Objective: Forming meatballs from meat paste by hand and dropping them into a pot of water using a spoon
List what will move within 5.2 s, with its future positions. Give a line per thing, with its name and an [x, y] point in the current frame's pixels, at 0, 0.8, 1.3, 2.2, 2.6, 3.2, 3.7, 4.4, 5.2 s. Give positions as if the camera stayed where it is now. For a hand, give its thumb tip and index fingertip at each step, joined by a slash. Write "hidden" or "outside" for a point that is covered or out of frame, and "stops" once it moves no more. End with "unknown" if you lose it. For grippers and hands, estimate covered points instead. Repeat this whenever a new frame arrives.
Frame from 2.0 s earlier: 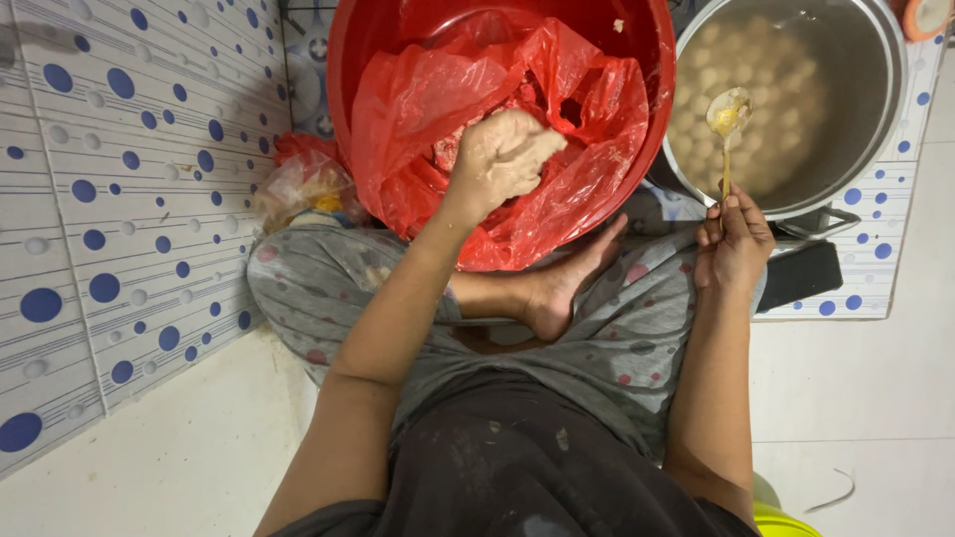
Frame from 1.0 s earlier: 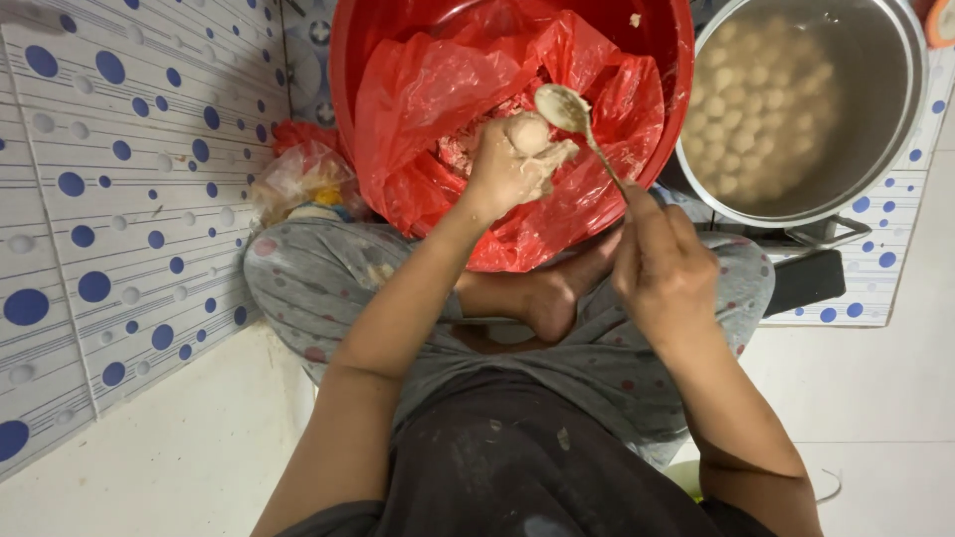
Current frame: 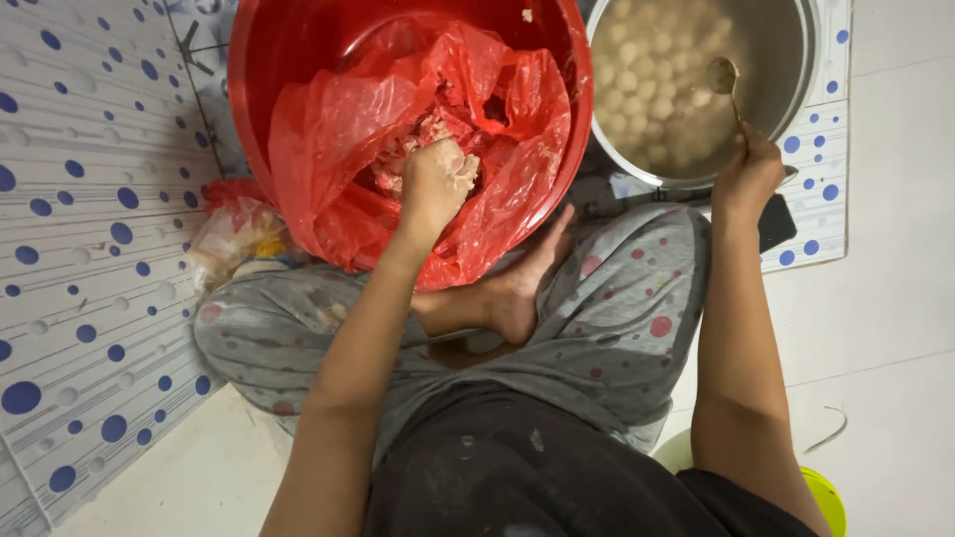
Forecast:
gold metal spoon: [730, 92] [497, 219] [581, 153] [583, 148] [579, 146] [459, 155] [569, 156] [560, 157] [510, 274]
lump of meat paste: [452, 169] [430, 172] [423, 182] [435, 170] [426, 171] [438, 179] [448, 167] [452, 180] [402, 170]
pale meatball: hidden hidden hidden hidden hidden [429, 159] [548, 131] hidden hidden
left hand: [471, 158]/[455, 174] [458, 156]/[446, 147] [444, 163]/[428, 172] [467, 154]/[456, 134] [454, 149]/[444, 158] [446, 159]/[451, 173] [466, 167]/[462, 166] [467, 157]/[452, 165] [423, 155]/[416, 147]
right hand: [741, 133]/[741, 122] [552, 241]/[539, 235] [610, 201]/[600, 192] [609, 199]/[601, 187] [610, 198]/[603, 186] [519, 226]/[502, 202] [607, 197]/[600, 209] [618, 210]/[604, 207] [558, 301]/[544, 293]

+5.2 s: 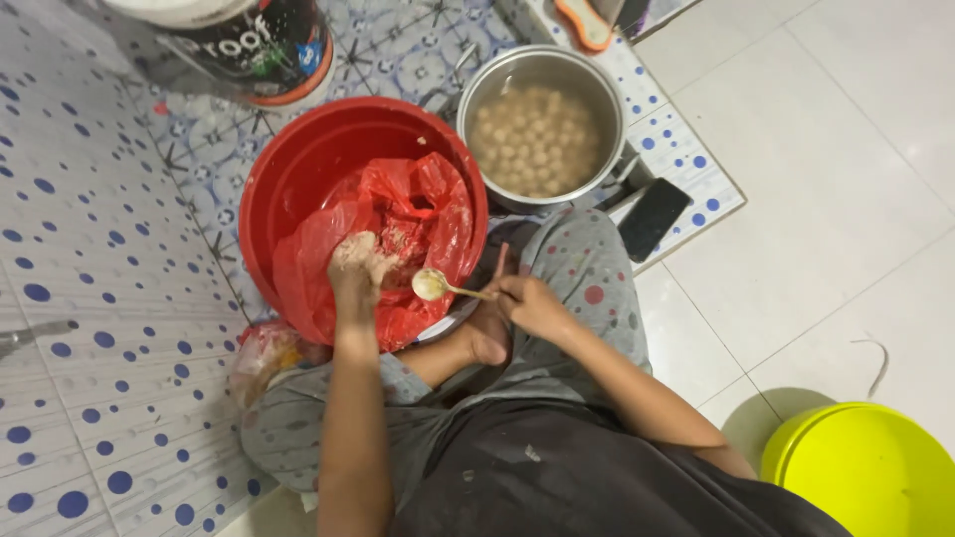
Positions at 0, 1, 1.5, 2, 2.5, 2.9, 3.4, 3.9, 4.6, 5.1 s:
gold metal spoon: [449, 288] [486, 294] [481, 263] [392, 214] [401, 239] [511, 181] [503, 165] [423, 275] [417, 260] [419, 277]
lump of meat paste: [363, 257] [367, 250] [366, 252] [377, 251] [389, 259] [400, 256] [389, 253] [386, 270] [383, 277] [398, 281]
pale meatball: hidden hidden [352, 240] [367, 238] [381, 239] [494, 173] hidden hidden hidden hidden
left hand: [373, 241]/[367, 239] [384, 229]/[386, 232] [383, 225]/[371, 242] [392, 244]/[380, 227] [401, 254]/[395, 245] [410, 247]/[406, 250] [397, 231]/[396, 244] [383, 250]/[374, 246] [351, 253]/[376, 257] [387, 254]/[394, 260]
right hand: [492, 295]/[482, 294] [532, 306]/[523, 302] [525, 277]/[515, 276] [446, 237]/[428, 229] [443, 250]/[436, 251] [547, 198]/[543, 202] [543, 187]/[536, 189] [460, 287]/[450, 287] [470, 285]/[454, 275] [469, 286]/[450, 273]

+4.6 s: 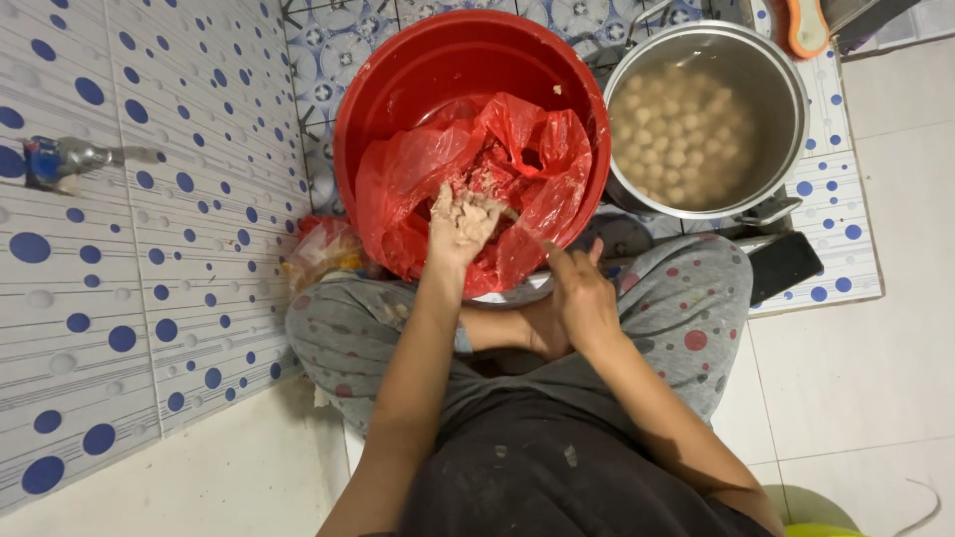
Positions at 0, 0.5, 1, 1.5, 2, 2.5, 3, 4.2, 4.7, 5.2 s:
gold metal spoon: [515, 219] [508, 237] [635, 173] [634, 165] [632, 166] [631, 166] [618, 157] [623, 160] [647, 122] [606, 190]
lump of meat paste: [467, 219] [481, 230] [482, 216] [484, 213] [488, 201] [484, 200] [477, 201] [487, 213] [487, 212] [494, 207]
pale meatball: hidden hidden hidden hidden hidden hidden hidden [607, 142] [625, 128] hidden
left hand: [445, 181]/[468, 196] [482, 198]/[485, 206] [514, 206]/[488, 222] [515, 210]/[501, 201] [516, 199]/[506, 184] [503, 186]/[503, 183] [484, 177]/[491, 191] [499, 213]/[495, 206] [501, 210]/[496, 208] [516, 194]/[499, 205]
right hand: [559, 268]/[547, 250] [556, 268]/[542, 247] [653, 218]/[647, 208] [650, 213]/[646, 202] [649, 212]/[645, 201] [648, 212]/[644, 201] [644, 208]/[639, 198] [656, 200]/[646, 212] [675, 148]/[668, 137] [629, 232]/[617, 240]

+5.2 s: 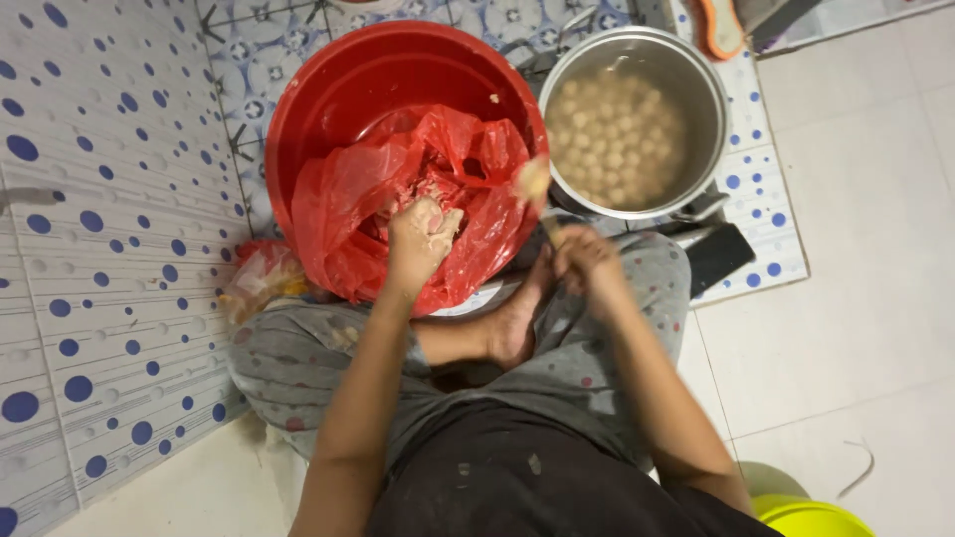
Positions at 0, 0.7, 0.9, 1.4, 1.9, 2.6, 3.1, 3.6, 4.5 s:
gold metal spoon: [540, 201] [487, 322] [484, 318] [435, 298] [508, 225] [570, 196] [569, 193] [571, 195] [467, 218]
lump of meat paste: [431, 225] [458, 289] [455, 293] [409, 254] [406, 243] [447, 253] [429, 249] [416, 259] [414, 248]
left hand: [452, 211]/[436, 223] [479, 283]/[485, 272] [480, 285]/[482, 285] [379, 222]/[403, 233] [408, 223]/[411, 212] [474, 239]/[473, 233] [452, 238]/[454, 241] [454, 247]/[438, 254] [432, 255]/[426, 224]
right hand: [566, 240]/[555, 250] [512, 340]/[499, 328] [509, 339]/[498, 329] [486, 338]/[480, 319] [550, 271]/[535, 250] [586, 238]/[581, 222] [587, 237]/[583, 222] [587, 238]/[585, 223] [519, 260]/[497, 240]

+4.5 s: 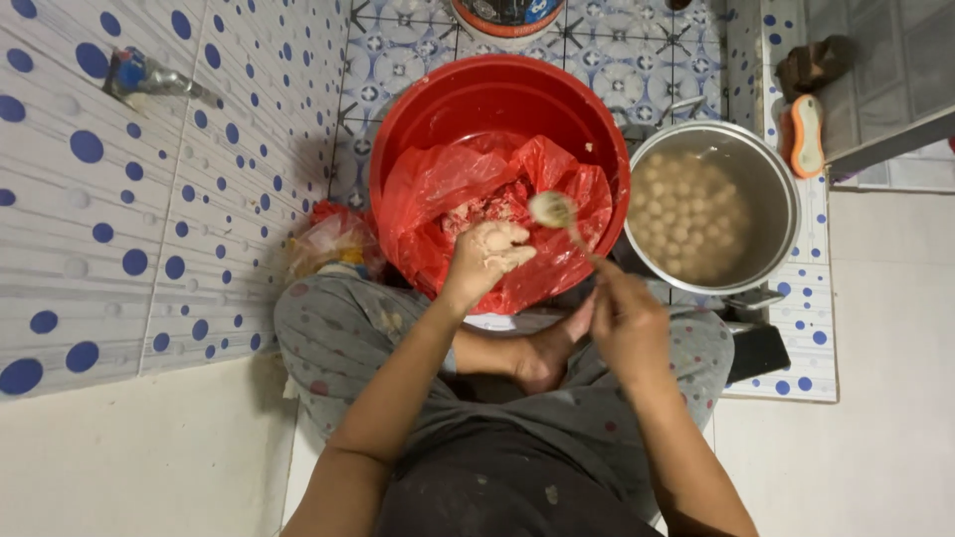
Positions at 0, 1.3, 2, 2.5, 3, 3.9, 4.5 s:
gold metal spoon: [569, 227] [702, 184] [709, 210] [710, 201] [705, 203] [714, 221] [717, 234]
lump of meat paste: [497, 245] [482, 242] [472, 230] [476, 227] [480, 223] [470, 231] [478, 200]
left hand: [510, 256]/[516, 226] [496, 242]/[491, 242] [486, 200]/[473, 182] [498, 203]/[489, 190] [501, 207]/[498, 197] [482, 236]/[478, 225] [484, 181]/[488, 182]
right hand: [602, 279]/[591, 254] [716, 198]/[708, 201] [711, 246]/[709, 239] [709, 240]/[706, 232] [708, 239]/[706, 232] [717, 257]/[716, 249] [717, 267]/[716, 259]

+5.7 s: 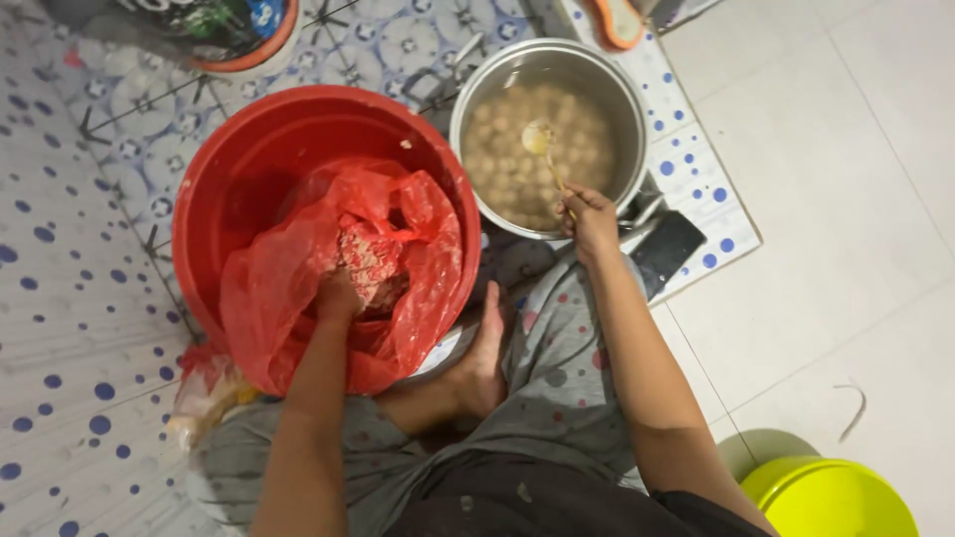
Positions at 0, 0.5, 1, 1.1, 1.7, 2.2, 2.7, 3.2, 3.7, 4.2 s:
gold metal spoon: [546, 155] [545, 150] [544, 156] [546, 154] [558, 153] [555, 180] [545, 177] [541, 176] [543, 178] [453, 203]
lump of meat paste: [355, 279] [356, 258] [359, 263] [353, 266] [331, 279] [323, 296] [326, 288] stops
left hand: [359, 289]/[346, 267] [363, 266]/[352, 250] [358, 283]/[347, 258] [347, 287]/[338, 265] [345, 270]/[341, 267] [334, 272]/[330, 288] [346, 266]/[336, 257] [341, 268]/[337, 259] [336, 261]/[340, 265] [344, 276]/[337, 285]
right hand: [565, 192]/[564, 183] [563, 189]/[561, 179] [562, 190]/[557, 181] [563, 190]/[558, 181] [572, 196]/[570, 183] [570, 223]/[567, 210] [561, 217]/[559, 203] [558, 215]/[553, 201] [560, 215]/[555, 201] [488, 248]/[483, 234]

